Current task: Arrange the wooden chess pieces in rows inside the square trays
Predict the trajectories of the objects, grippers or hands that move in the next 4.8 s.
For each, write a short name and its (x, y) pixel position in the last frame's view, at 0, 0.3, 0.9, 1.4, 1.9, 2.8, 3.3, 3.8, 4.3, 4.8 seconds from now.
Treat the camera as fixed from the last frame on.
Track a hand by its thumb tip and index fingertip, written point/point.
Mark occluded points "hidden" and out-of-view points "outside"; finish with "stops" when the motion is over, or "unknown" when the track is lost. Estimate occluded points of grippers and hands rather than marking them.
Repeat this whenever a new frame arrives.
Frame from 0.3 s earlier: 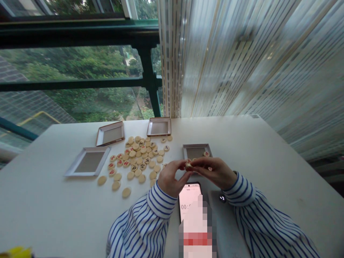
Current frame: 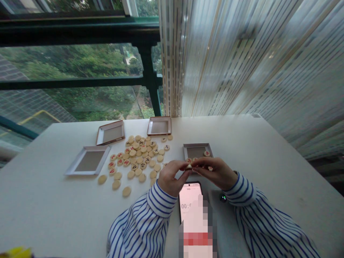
round wooden chess piece with red character: (189, 166) (188, 165) (190, 165) (190, 166) (190, 166) (193, 163) (203, 153) (206, 150) (202, 151) (200, 152)
left hand: (189, 171)/(190, 166) (189, 169)/(187, 165) (188, 164)/(189, 166) (189, 165)/(189, 162) (188, 164)/(187, 162) (187, 164)/(185, 160) (186, 167)/(187, 160) (186, 169)/(189, 161) stops
right hand: (194, 170)/(191, 167) (196, 169)/(190, 165) (195, 169)/(190, 164) (195, 166)/(191, 164) (194, 171)/(190, 162) (195, 168)/(191, 160) (208, 158)/(203, 151) (209, 153)/(206, 150) (205, 152)/(202, 150) (201, 154)/(200, 151)

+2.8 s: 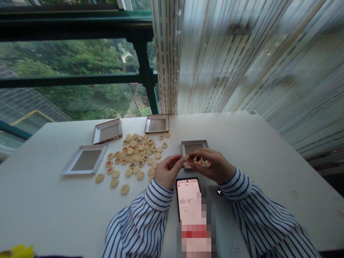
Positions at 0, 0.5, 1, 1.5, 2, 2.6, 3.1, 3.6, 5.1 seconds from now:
round wooden chess piece with red character: (190, 159) (201, 149) (203, 146) (200, 147) (198, 148) stops
right hand: (193, 164)/(189, 157) (205, 154)/(201, 148) (207, 149)/(203, 146) (203, 149)/(200, 147) (199, 150)/(198, 148) stops

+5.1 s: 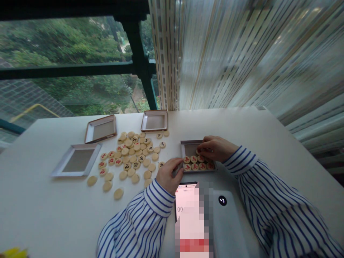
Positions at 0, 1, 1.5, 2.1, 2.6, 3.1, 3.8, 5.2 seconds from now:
left hand: (181, 169)/(185, 160) (181, 169)/(184, 160) (182, 169)/(185, 160) (182, 170)/(185, 161) (181, 171)/(185, 161) (181, 171)/(184, 161) (181, 170)/(183, 161) (116, 173)/(117, 166)
right hand: (201, 152)/(197, 151) (202, 147)/(199, 146) (207, 143)/(204, 141) (216, 155)/(213, 149) (214, 157)/(210, 151) (214, 158)/(208, 151) (218, 156)/(215, 150) (172, 157)/(172, 154)

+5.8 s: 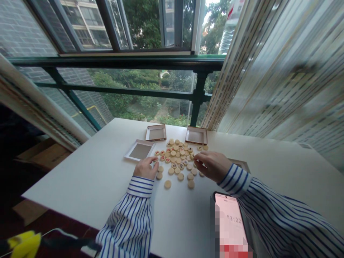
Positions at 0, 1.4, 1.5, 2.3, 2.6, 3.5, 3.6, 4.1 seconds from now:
round wooden chess piece with red character: hidden (156, 164) (156, 164) (155, 162) (157, 162) (171, 165) (174, 168) (184, 170)
left hand: (156, 162)/(157, 158) (159, 163)/(155, 160) (159, 163)/(155, 160) (158, 161)/(155, 155) (158, 160)/(155, 154) (171, 165)/(169, 155) (175, 166)/(172, 157) (185, 169)/(182, 159)
right hand: (197, 162)/(195, 163) (174, 165)/(175, 165) (174, 165)/(176, 166) (179, 166)/(178, 165) (181, 166)/(182, 166) (196, 168)/(194, 166) (199, 168)/(196, 167) (206, 169)/(204, 168)

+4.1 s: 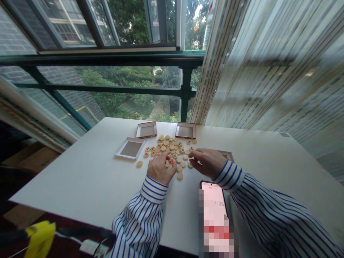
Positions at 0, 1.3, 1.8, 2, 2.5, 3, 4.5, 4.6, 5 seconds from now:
round wooden chess piece with red character: (171, 163) (190, 162) (195, 161) (196, 159) (201, 156) (206, 153) (217, 150) stops
left hand: (173, 162)/(170, 153) (191, 164)/(191, 153) (197, 162)/(196, 152) (198, 160)/(197, 150) (202, 157)/(201, 148) (207, 154)/(206, 143) (219, 154)/(220, 144) (219, 155)/(220, 144) (220, 152)/(215, 147)
right hand: (192, 160)/(191, 160) (208, 158)/(205, 157) (214, 156)/(211, 154) (217, 155)/(214, 154) (221, 153)/(219, 152) (223, 152)/(220, 152) (220, 149)/(218, 151) (220, 149)/(219, 150) (221, 147)/(220, 147)

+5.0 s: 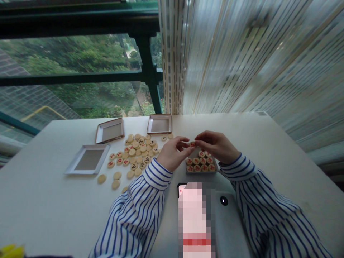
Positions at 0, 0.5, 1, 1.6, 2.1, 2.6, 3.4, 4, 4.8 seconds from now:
round wooden chess piece with red character: (193, 144) (192, 144) (193, 146) (194, 147) (196, 147) (195, 152) stops
left hand: (195, 148)/(191, 142) (192, 145)/(191, 143) (193, 146)/(191, 145) (191, 146)/(191, 147) (185, 147)/(185, 144) (183, 149)/(184, 146) stops
right hand: (195, 143)/(195, 142) (194, 146)/(191, 142) (196, 150)/(192, 146) (194, 152)/(191, 148) (197, 149)/(196, 147) (194, 152)/(195, 151) (195, 154)/(194, 151) stops

